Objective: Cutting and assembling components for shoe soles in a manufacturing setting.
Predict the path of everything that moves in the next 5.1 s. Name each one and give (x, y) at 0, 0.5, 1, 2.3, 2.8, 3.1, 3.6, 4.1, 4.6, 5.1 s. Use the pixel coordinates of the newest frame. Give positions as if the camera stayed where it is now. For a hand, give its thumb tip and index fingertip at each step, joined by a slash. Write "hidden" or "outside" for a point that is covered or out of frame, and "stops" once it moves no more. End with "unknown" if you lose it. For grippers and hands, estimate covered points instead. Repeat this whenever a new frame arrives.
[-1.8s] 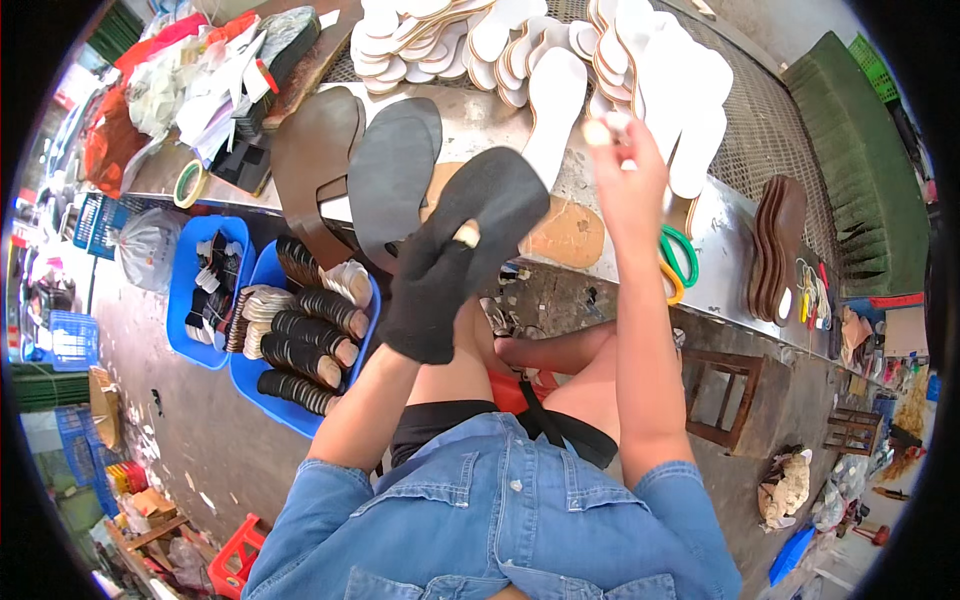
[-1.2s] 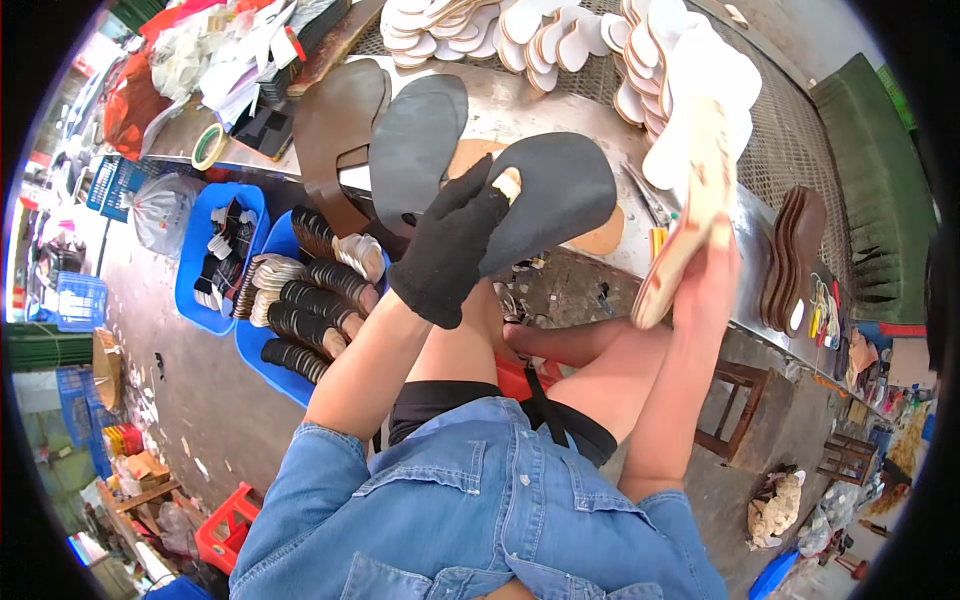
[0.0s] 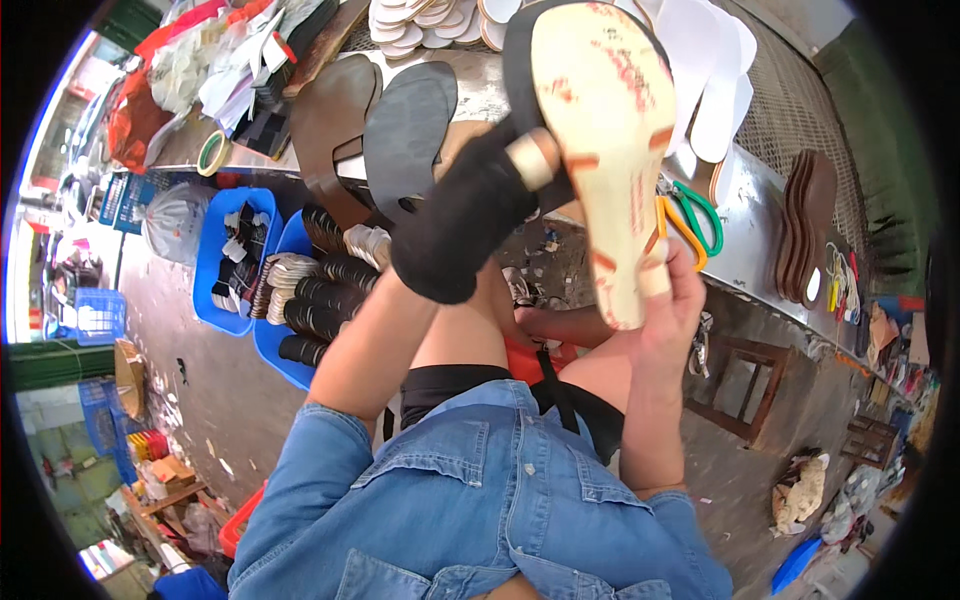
brown leather sole cover with dark gray backing: (525, 105) (528, 148) (559, 170) (610, 208) (583, 226) (686, 223) (656, 217) (602, 306) (645, 180) (631, 255)
white insole board with printed cream underside: (612, 157) (595, 161) (628, 182) (636, 225) (623, 216) (625, 210) (597, 209) (584, 274) (591, 198) (599, 221)
left hand: (545, 132)/(576, 125) (558, 198)/(576, 174) (586, 230)/(585, 198) (595, 258)/(577, 251) (578, 233)/(578, 223) (598, 179)/(581, 188) (568, 211)/(572, 201) (558, 288)/(581, 245) (576, 234)/(571, 204) (591, 234)/(589, 207)
right hand: (642, 259)/(632, 255) (627, 248)/(614, 247) (635, 223)/(646, 170) (658, 236)/(654, 189) (640, 239)/(641, 194) (620, 240)/(629, 200) (602, 262)/(604, 218) (649, 239)/(644, 205) (618, 213)/(637, 231) (663, 199)/(616, 217)

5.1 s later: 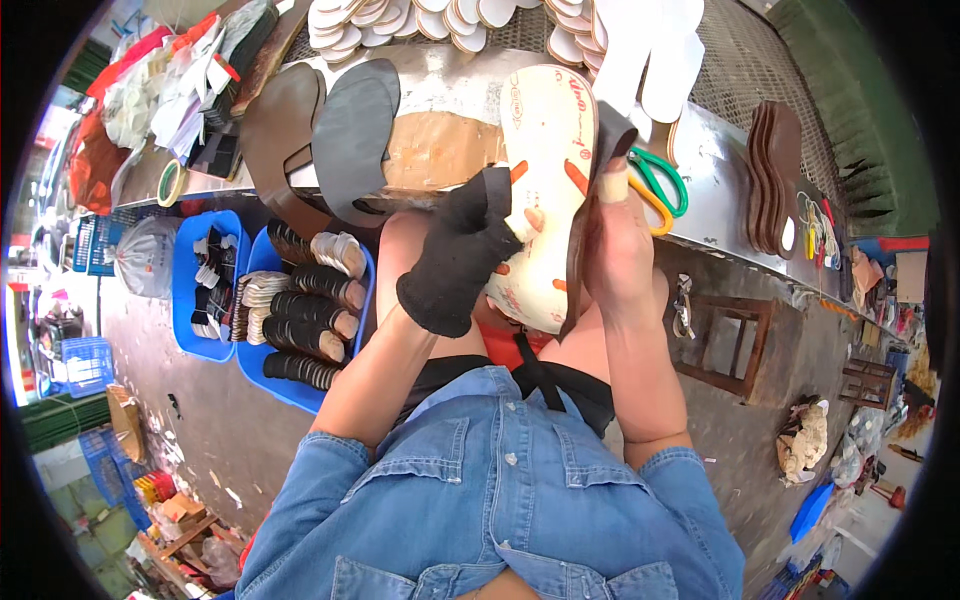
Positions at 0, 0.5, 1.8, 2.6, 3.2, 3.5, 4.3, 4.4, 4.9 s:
brown leather sole cover with dark gray backing: (585, 225) (575, 257) (567, 281) (532, 79) (577, 134) (572, 149) (534, 267) (543, 267) (543, 279)
white insole board with printed cream underside: (546, 195) (537, 197) (530, 263) (513, 112) (527, 140) (517, 163) (535, 124) (537, 129) (545, 144)
left hand: (538, 209)/(535, 182) (535, 212)/(531, 182) (522, 280)/(543, 183) (505, 130)/(522, 117) (520, 176)/(524, 133) (503, 183)/(526, 159) (518, 151)/(533, 160) (523, 163)/(528, 164) (531, 180)/(547, 185)
right hand: (610, 163)/(564, 189) (556, 186)/(546, 184) (661, 165)/(666, 139) (572, 205)/(587, 181) (588, 196)/(587, 181) (599, 199)/(613, 183) (547, 204)/(562, 190) (557, 190)/(574, 179) (597, 152)/(602, 156)

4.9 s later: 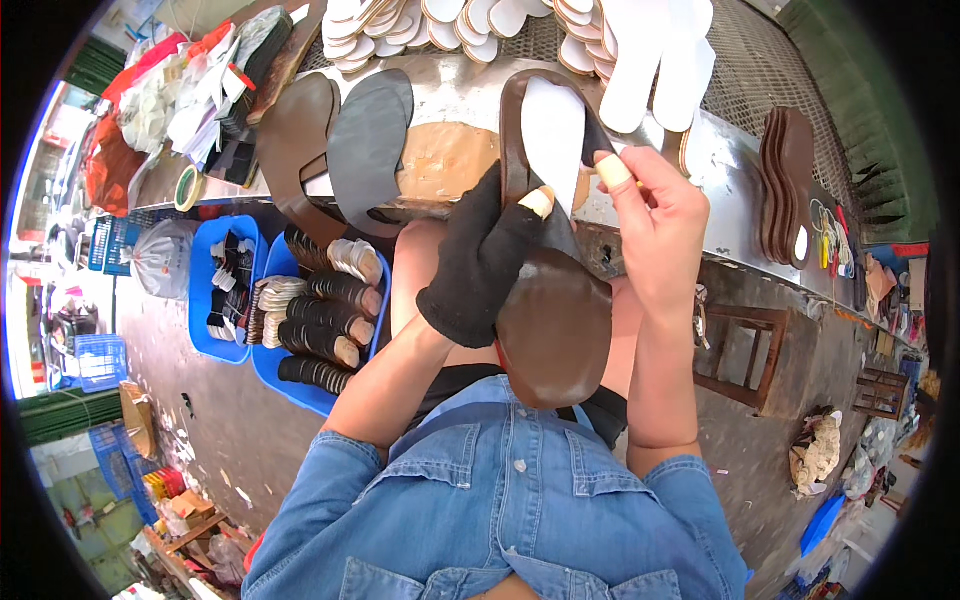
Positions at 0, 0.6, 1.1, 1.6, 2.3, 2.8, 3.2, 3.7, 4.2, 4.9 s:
brown leather sole cover with dark gray backing: (552, 292) (554, 285) (541, 262) (564, 252) (563, 218) (482, 307) (451, 283) (442, 314) (371, 261) (368, 319)
white insole board with printed cream underside: (555, 157) (568, 154) (546, 125) (593, 121) (553, 85) (575, 224) (566, 225) (536, 226) (474, 235) (470, 263)
scissors with green and yellow handles: (659, 178) (659, 178) (659, 178) (659, 178) (659, 178) (659, 178) (659, 178) (659, 178) (637, 173) (553, 327)
left hand: (541, 193)/(557, 199) (555, 212)/(556, 182) (513, 171)/(537, 167) (544, 199)/(544, 174) (542, 215)/(540, 192) (512, 260)/(518, 238) (523, 229)/(534, 183) (529, 263)/(529, 195) (450, 257)/(466, 185) (435, 253)/(458, 233)
right hand: (607, 165)/(613, 169) (609, 194)/(602, 200) (578, 211)/(590, 199) (593, 167)/(586, 154) (571, 187)/(576, 178) (628, 172)/(599, 182) (583, 183)/(564, 188) (573, 207)/(553, 223) (662, 195)/(676, 166) (568, 367)/(584, 338)

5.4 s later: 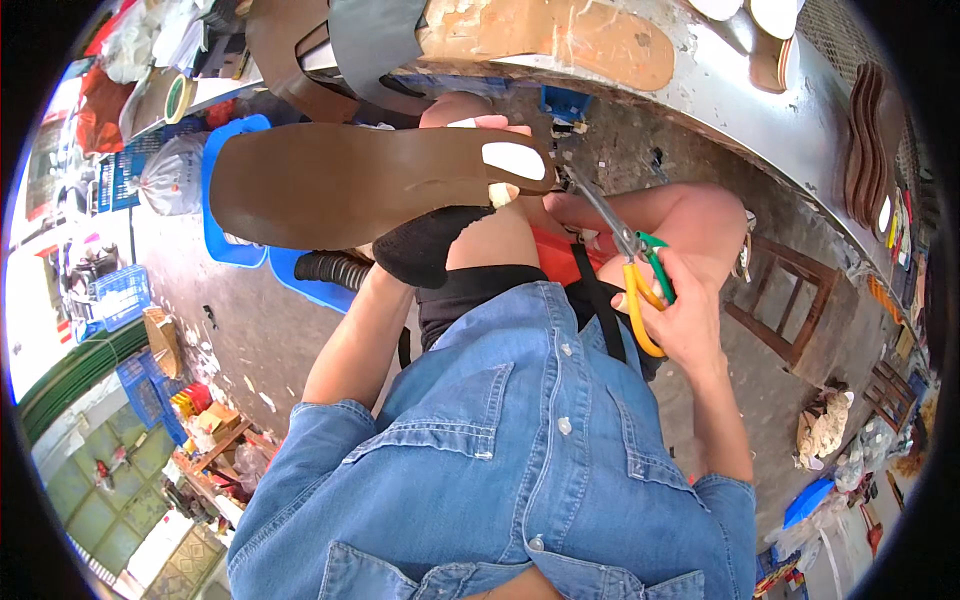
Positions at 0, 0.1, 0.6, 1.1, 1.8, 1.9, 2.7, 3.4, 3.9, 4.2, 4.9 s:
brown leather sole cover with dark gray backing: (375, 180) (374, 176) (389, 98) (396, 101) (558, 79) (559, 80) (767, 60) (722, 72) (701, 4) outside outside
white insole board with printed cream underside: (513, 159) (517, 159) (498, 165) (506, 177) (564, 275) (561, 282) (695, 75) (662, 51) outside outside outside
scissors with green and yellow handles: (630, 247) (628, 251) (645, 250) (648, 263) (731, 48) (727, 40) (750, 33) stops
left hand: (466, 149)/(506, 121) (476, 150)/(509, 119) (460, 173)/(512, 117) (464, 188)/(530, 132) (483, 248)/(630, 238) (490, 259)/(636, 257) (656, 168)/(620, 118) (646, 67)/(646, 57) (646, 78)/(626, 33) (646, 68)/(615, 2) outside
right hand: (617, 301)/(647, 262) (619, 295)/(648, 257) (636, 293)/(666, 250) (631, 316)/(664, 269) (736, 88)/(756, 76) (743, 70)/(758, 57) (722, 61)/(711, 38) (724, 76)/(690, 53) (717, 99)/(685, 83) (686, 129)/(671, 91) (651, 171)/(656, 75)

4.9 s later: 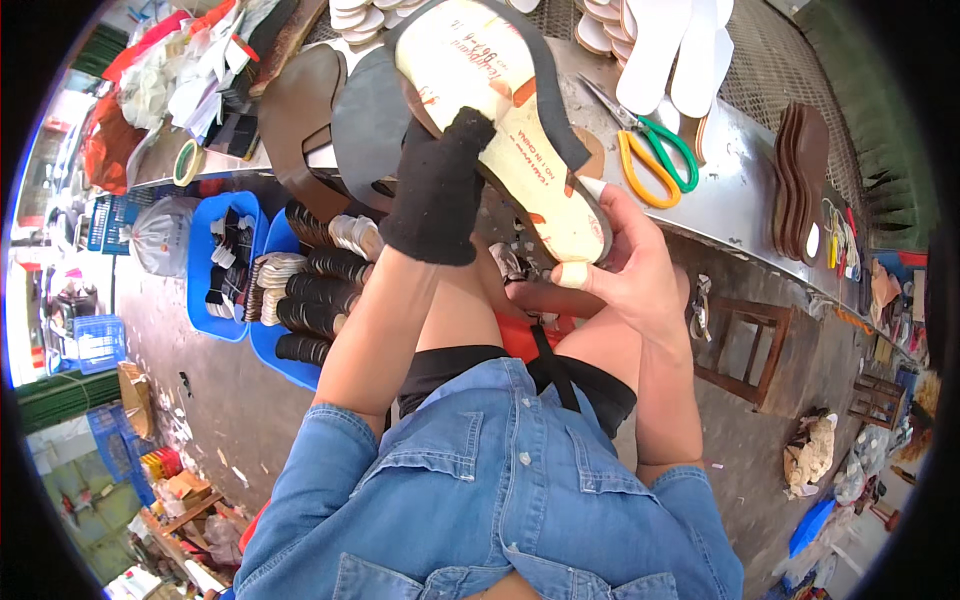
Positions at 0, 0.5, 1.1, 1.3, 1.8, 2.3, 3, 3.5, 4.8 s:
brown leather sole cover with dark gray backing: (558, 127) (596, 116) (584, 137) (569, 143) (582, 156) (597, 184) (594, 203) (579, 170) (611, 130)
white insole board with printed cream underside: (513, 138) (543, 94) (542, 153) (530, 147) (543, 144) (567, 155) (569, 175) (551, 154) (564, 162)
left hand: (500, 118)/(499, 84) (548, 119)/(534, 92) (522, 111)/(543, 103) (494, 95)/(533, 106) (565, 176)/(526, 130) (571, 208)/(538, 110) (566, 224)/(543, 143) (570, 154)/(541, 140) (549, 135)/(552, 117)
right hand: (563, 261)/(571, 187) (589, 161)/(605, 157) (559, 171)/(560, 175) (558, 174)/(559, 179) (657, 166)/(660, 151) (641, 190)/(660, 186) (632, 211)/(655, 195) (580, 203)/(586, 209) (605, 157)/(595, 174)

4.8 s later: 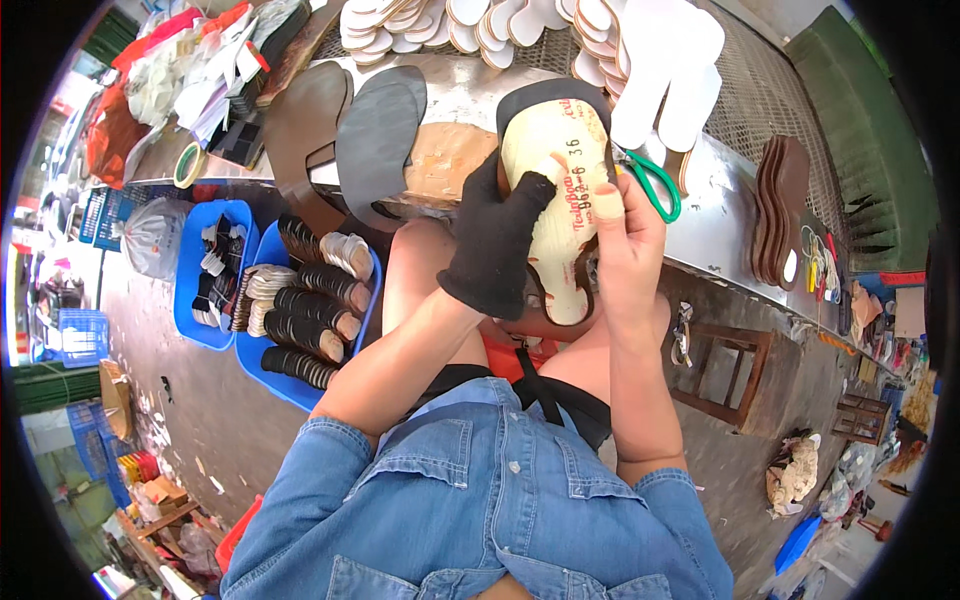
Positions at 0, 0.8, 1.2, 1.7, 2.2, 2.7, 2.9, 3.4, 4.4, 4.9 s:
brown leather sole cover with dark gray backing: (603, 168) (575, 193) (802, 190) (792, 205) stops
white insole board with printed cream underside: (561, 195) (563, 178) (803, 199) (794, 263) stops
brown leather sole cover with dark gray backing: (378, 139) (378, 139) (378, 139) (378, 139) (381, 128) (557, 233) (575, 228) (574, 204) (661, 240) (522, 184)
left hand: (546, 169)/(550, 152) (522, 134)/(545, 135) (493, 218)/(503, 211) (399, 142)/(387, 131) (358, 118)/(339, 113) (526, 239)/(525, 214) (535, 228)/(536, 206) (554, 272)/(560, 235) (492, 183)/(502, 103) (478, 159)/(496, 160)
right hand: (596, 190)/(585, 205) (587, 273)/(585, 223) (783, 237)/(811, 238) (656, 223)/(669, 208) (551, 268)/(550, 253) (557, 238)/(578, 187) (584, 240)/(604, 190) (589, 226)/(597, 223) (683, 234)/(687, 237) (635, 82)/(670, 63)

